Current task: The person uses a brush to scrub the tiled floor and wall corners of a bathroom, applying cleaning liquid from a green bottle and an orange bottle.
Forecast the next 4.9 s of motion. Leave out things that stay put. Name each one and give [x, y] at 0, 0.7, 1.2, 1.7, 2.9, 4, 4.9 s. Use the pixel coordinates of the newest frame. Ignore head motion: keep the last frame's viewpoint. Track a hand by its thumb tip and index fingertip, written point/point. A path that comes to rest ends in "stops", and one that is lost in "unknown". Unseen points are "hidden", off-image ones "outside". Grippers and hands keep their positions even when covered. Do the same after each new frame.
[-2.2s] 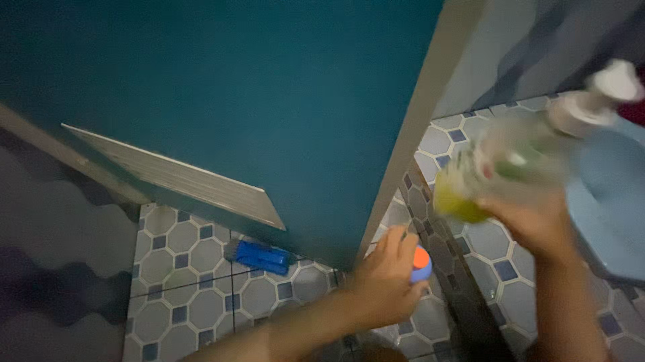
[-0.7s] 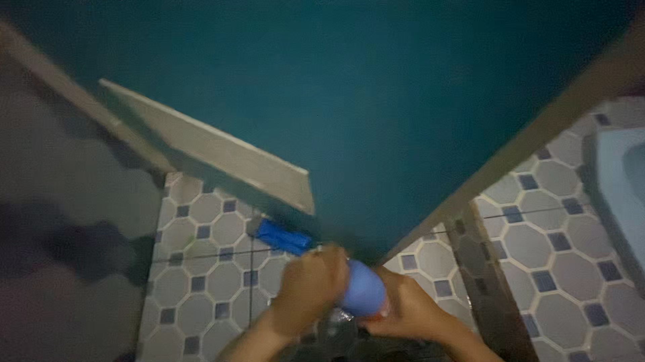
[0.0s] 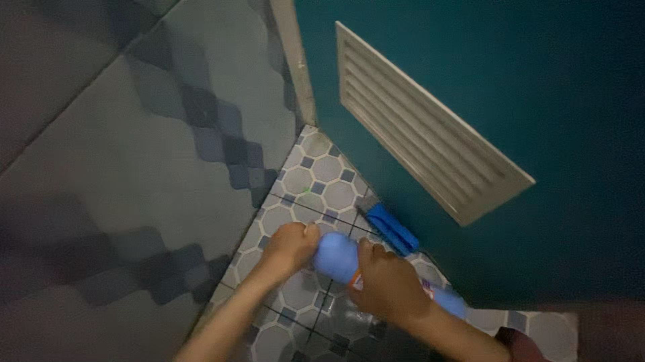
blue bottle with orange label: [375, 276] [349, 257] [361, 206] [360, 182] [379, 187] [362, 260] [401, 270]
orange bottle cap: hidden [293, 199] [258, 213] [226, 261] [245, 258] [304, 224] [363, 238]
left hand: [316, 226]/[310, 247] [300, 201]/[297, 204] [269, 201]/[264, 227] [237, 244]/[236, 277] [238, 241]/[242, 272] [306, 234]/[304, 215] [359, 244]/[347, 208]
right hand: [351, 291]/[363, 254] [323, 265]/[340, 233] [337, 199]/[353, 185] [340, 189]/[355, 174] [345, 182]/[368, 170] [343, 278]/[350, 229] [387, 301]/[391, 241]

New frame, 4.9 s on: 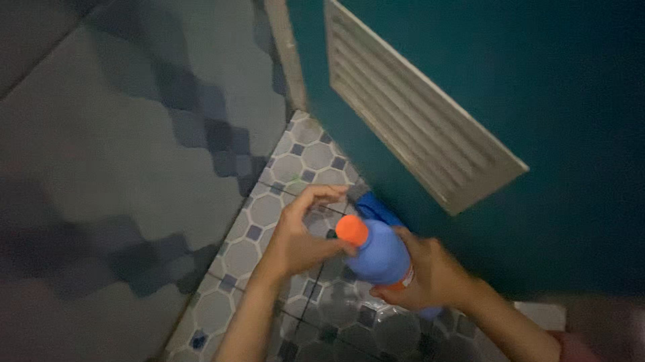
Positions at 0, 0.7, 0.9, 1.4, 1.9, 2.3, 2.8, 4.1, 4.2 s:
blue bottle with orange label: [391, 263] [488, 346] [518, 361] hidden hidden hidden hidden hidden hidden
orange bottle cap: [352, 230] [462, 308] [507, 322] hidden hidden hidden hidden hidden hidden
blue scrub brush: [374, 208] [374, 208] [374, 208] [374, 208] [374, 208] [372, 215] [309, 217] [296, 149] [299, 123]
left hand: [347, 237]/[334, 199] [455, 311]/[433, 290] [467, 278]/[446, 271] [427, 269]/[414, 276] [412, 289]/[404, 256] [349, 284]/[349, 277] [260, 289]/[261, 286] [242, 274]/[245, 269] [237, 271]/[241, 266]
right hand: [377, 296]/[382, 233] outside/[483, 315] outside/[518, 335] [575, 263]/[608, 256] [523, 326]/[537, 319] [376, 249]/[391, 211] [320, 237]/[316, 212] [296, 170]/[298, 138] [297, 147]/[299, 116]

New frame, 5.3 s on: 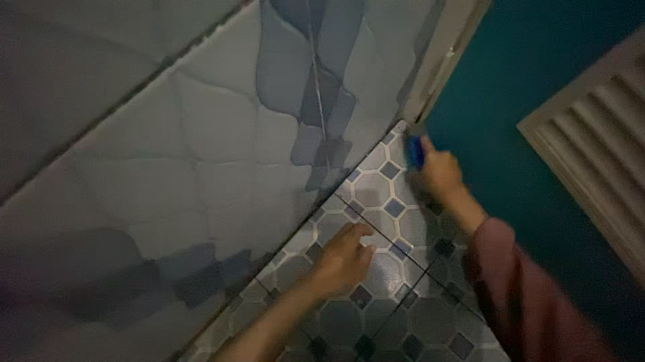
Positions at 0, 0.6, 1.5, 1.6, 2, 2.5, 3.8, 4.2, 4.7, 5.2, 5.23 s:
blue scrub brush: [415, 151] [417, 151] [423, 147] [416, 144] [396, 160] [374, 196] [413, 144] [403, 147] [434, 176] [425, 169] [430, 175]
teal door with vent: [554, 156] [554, 156] [554, 156] [554, 156] [554, 156] [554, 156] [554, 156] [554, 156] [589, 126] [601, 129] [606, 128]
left hand: [369, 244]/[368, 228] [367, 239]/[366, 221] [341, 243]/[339, 223] [352, 241]/[346, 219] [370, 230]/[363, 206] [361, 233]/[356, 210] [361, 237]/[353, 216] [383, 196]/[375, 178] [387, 188]/[378, 173] [400, 188]/[394, 168] [396, 188]/[391, 167]
right hand: [410, 175]/[420, 139] [410, 146]/[428, 139] [414, 145]/[431, 137] [404, 134]/[423, 122] [407, 176]/[409, 155] [392, 211]/[393, 196] [411, 168]/[418, 138] [399, 161]/[404, 134] [431, 176]/[434, 149] [427, 180]/[435, 160] [432, 186]/[440, 167]

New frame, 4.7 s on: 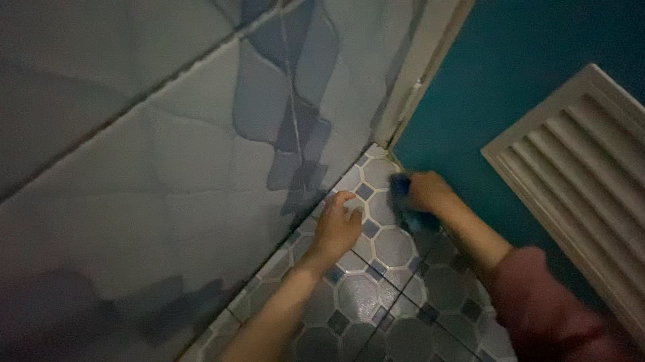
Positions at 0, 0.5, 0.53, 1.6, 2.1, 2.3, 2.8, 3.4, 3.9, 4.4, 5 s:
blue scrub brush: [405, 196] [398, 189] [402, 195] [382, 164] [384, 161] [389, 173] [417, 205] [470, 234] [419, 195] [435, 196] [351, 215]
teal door with vent: [539, 151] [548, 154] [552, 153] [596, 167] [608, 145] [595, 156] [556, 166] [580, 163] [553, 174] stops
left hand: [362, 210]/[353, 194] [374, 209]/[368, 190] [371, 209]/[365, 189] [401, 191]/[395, 181] [395, 197]/[390, 185] [389, 199]/[383, 187] [372, 204]/[367, 189] [374, 208]/[371, 185] [402, 196]/[398, 170] [345, 201]/[340, 180] [353, 195]/[346, 171]
right hand: [403, 196]/[404, 170] [399, 200]/[406, 181] [404, 206]/[411, 187] [390, 167]/[391, 153] [391, 170]/[392, 155] [388, 189]/[396, 176] [417, 223]/[427, 189] [464, 245]/[479, 217] [419, 209]/[430, 183] [420, 196]/[429, 182] [357, 232]/[356, 216]

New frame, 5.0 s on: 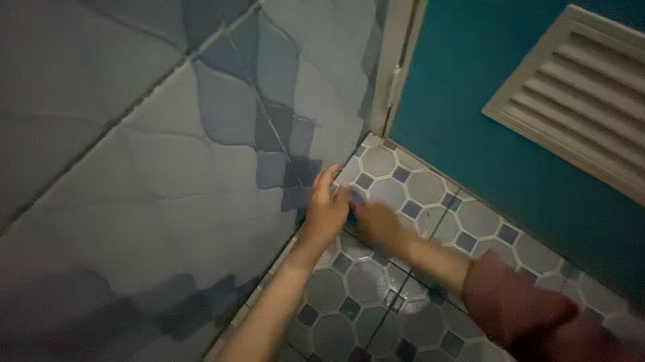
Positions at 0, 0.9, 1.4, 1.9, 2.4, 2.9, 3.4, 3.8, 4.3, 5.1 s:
blue scrub brush: [356, 205] [420, 182] [434, 189] [405, 234] [395, 285] [332, 252] [328, 255] [384, 166] [433, 207] [471, 349]
left hand: [348, 184]/[341, 163] [337, 197]/[328, 174] [329, 212]/[322, 187] [359, 220]/[355, 193] [351, 213]/[348, 191] [305, 220]/[299, 200] [294, 235]/[290, 214] [309, 239]/[305, 216] [351, 224]/[348, 202] [458, 238]/[458, 210]
right hand: [363, 221]/[362, 206] [412, 204]/[419, 171] [428, 216]/[437, 183] [415, 264]/[413, 230] [409, 305]/[406, 285] [356, 268]/[338, 238] [345, 276]/[336, 246] [386, 185]/[385, 156] [426, 236]/[432, 202] outside/[486, 337]

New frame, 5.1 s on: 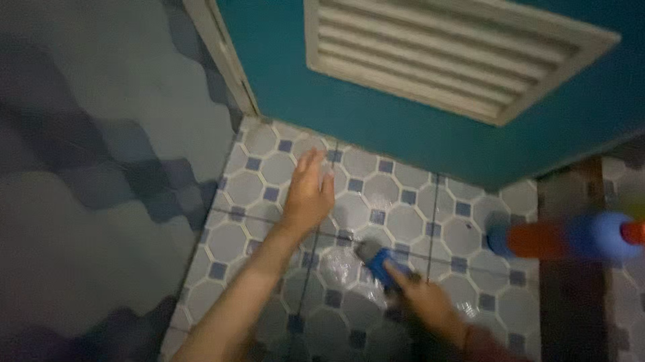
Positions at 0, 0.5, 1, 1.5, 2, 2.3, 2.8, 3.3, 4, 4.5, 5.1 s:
blue scrub brush: [381, 264] [404, 246] [363, 251] [303, 234] [278, 214] [303, 140] [307, 158] [394, 186] [447, 227] [459, 295] [504, 295]
left hand: [329, 177]/[322, 153] [313, 186]/[311, 164] [318, 175]/[313, 154] [275, 169]/[267, 148] [258, 174]/[252, 154] [237, 183]/[228, 161] [276, 176]/[272, 155] [354, 170]/[351, 145] [362, 187]/[363, 165] [431, 212]/[434, 189] [434, 238]/[441, 210]
right hand: [394, 288]/[389, 249] [412, 265]/[412, 227] [380, 269]/[369, 238] [318, 248]/[305, 227] [289, 222]/[269, 199] [311, 166]/[302, 133] [320, 183]/[310, 149] [389, 212]/[401, 178] [440, 253]/[459, 218] [457, 310]/[478, 273] [496, 322]/[525, 291]

